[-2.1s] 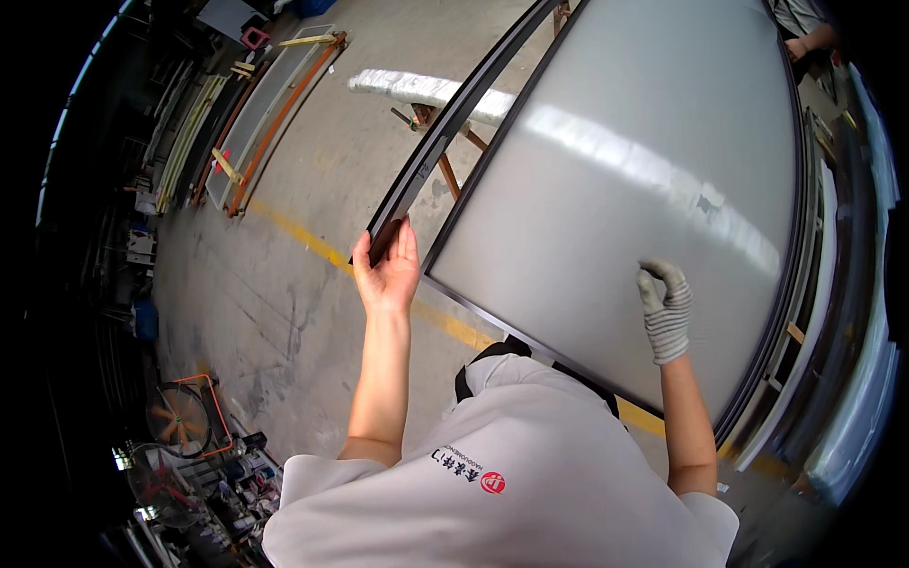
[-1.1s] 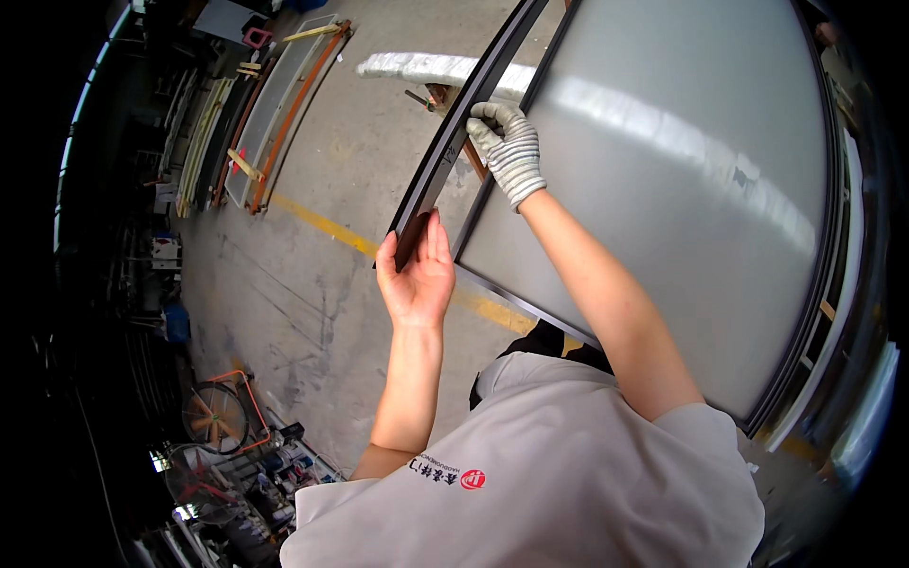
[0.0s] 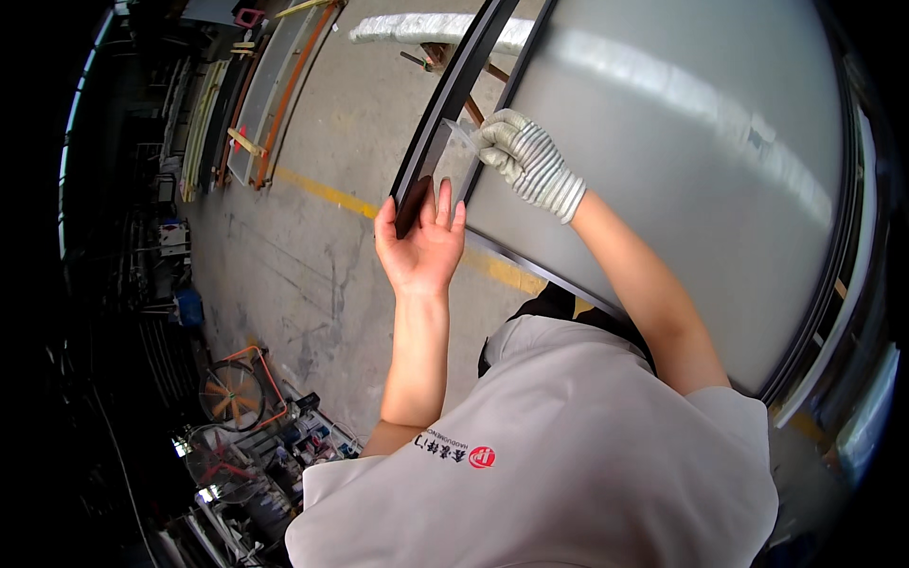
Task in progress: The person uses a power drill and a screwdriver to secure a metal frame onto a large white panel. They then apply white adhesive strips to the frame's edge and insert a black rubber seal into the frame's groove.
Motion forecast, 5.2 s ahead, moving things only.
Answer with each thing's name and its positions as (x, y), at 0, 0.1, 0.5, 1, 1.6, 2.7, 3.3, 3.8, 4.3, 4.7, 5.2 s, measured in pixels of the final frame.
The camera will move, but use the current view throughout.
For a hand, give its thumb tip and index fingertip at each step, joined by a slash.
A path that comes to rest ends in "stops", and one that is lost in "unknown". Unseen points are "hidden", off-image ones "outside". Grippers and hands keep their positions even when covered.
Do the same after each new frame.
long black metal frame profile: (452, 91) (450, 91) (412, 121) (407, 145) (379, 141) (389, 113) (394, 114) (467, 120) (478, 127) (468, 128) (453, 131)
white adhesive label strip: (456, 156) (452, 163) (486, 258) (591, 298) (593, 301) (597, 298) (601, 293) (613, 289) (617, 282) (629, 266) (638, 258)
left hand: (384, 200)/(414, 177) (382, 197)/(414, 176) (390, 212)/(394, 177) (394, 202)/(389, 179) (404, 194)/(378, 170) (319, 233)/(353, 169) (327, 225)/(363, 170) (407, 205)/(439, 190) (403, 222)/(412, 220) (450, 216)/(439, 209) (433, 212)/(428, 205)
right hand: (482, 155)/(482, 146) (485, 192)/(483, 179) (553, 289)/(556, 284) (597, 282)/(597, 283) (600, 289)/(597, 288) (604, 285)/(600, 287) (609, 279)/(607, 284) (620, 276)/(618, 282) (622, 270)/(619, 275) (636, 253)/(632, 261) (647, 244)/(638, 241)

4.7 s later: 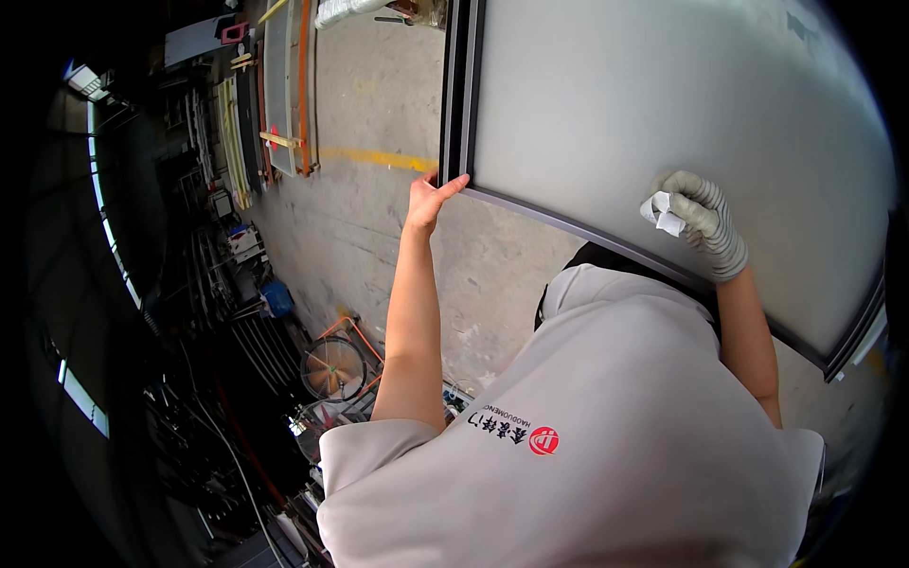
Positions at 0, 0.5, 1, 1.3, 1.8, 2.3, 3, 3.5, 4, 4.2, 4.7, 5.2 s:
long black metal frame profile: (454, 80) (445, 85) (444, 92) (446, 96) (443, 81) outside stops
white adhesive label strip: (663, 214) (673, 203) (672, 203) (673, 201) (669, 198) (664, 186) (653, 223) (656, 220) (666, 217) (651, 212) (631, 200) (631, 205)
left hand: (465, 177)/(456, 170) (449, 175)/(445, 167) (447, 163)/(438, 181) (444, 172)/(436, 187) (440, 191)/(427, 172) (574, 189)/(558, 163) (636, 234)/(644, 233) (630, 198)/(639, 234) (661, 195)/(682, 218) (652, 184)/(665, 189) (623, 180)/(637, 172) (622, 182)/(638, 168)
right hand: (670, 197)/(668, 207) (683, 185)/(671, 180) (685, 188)/(670, 175) (686, 185)/(673, 177) (685, 184)/(670, 168) (682, 175)/(671, 167) (698, 208)/(695, 200) (703, 210)/(706, 206) (675, 243)/(689, 241) (637, 272)/(648, 265) (623, 260)/(635, 257) (626, 263)/(650, 244)

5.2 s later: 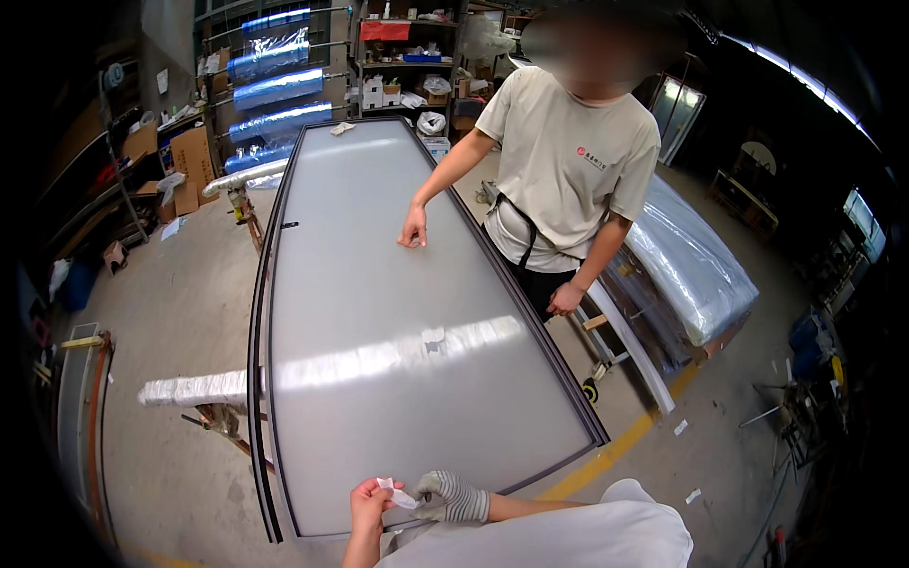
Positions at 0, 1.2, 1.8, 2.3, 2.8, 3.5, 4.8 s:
long black metal frame profile: (257, 312) (257, 312) (247, 366) (249, 332) (244, 389) (211, 440) (208, 456)
white adhesive label strip: (398, 494) (433, 455) (484, 414) (512, 410) (521, 404) (520, 401) hidden
left hand: (388, 491)/(392, 479) (273, 505)/(266, 500) (266, 528)/(273, 530) (263, 530)/(266, 528) (261, 532)/(264, 529) (245, 539)/(231, 533) (234, 543)/(231, 534)
right hand: (415, 515)/(417, 498) (447, 430)/(449, 431) (487, 394)/(490, 403) (532, 398)/(547, 393) (536, 399)/(551, 393) (529, 394)/(545, 389) (500, 354)/(482, 370)

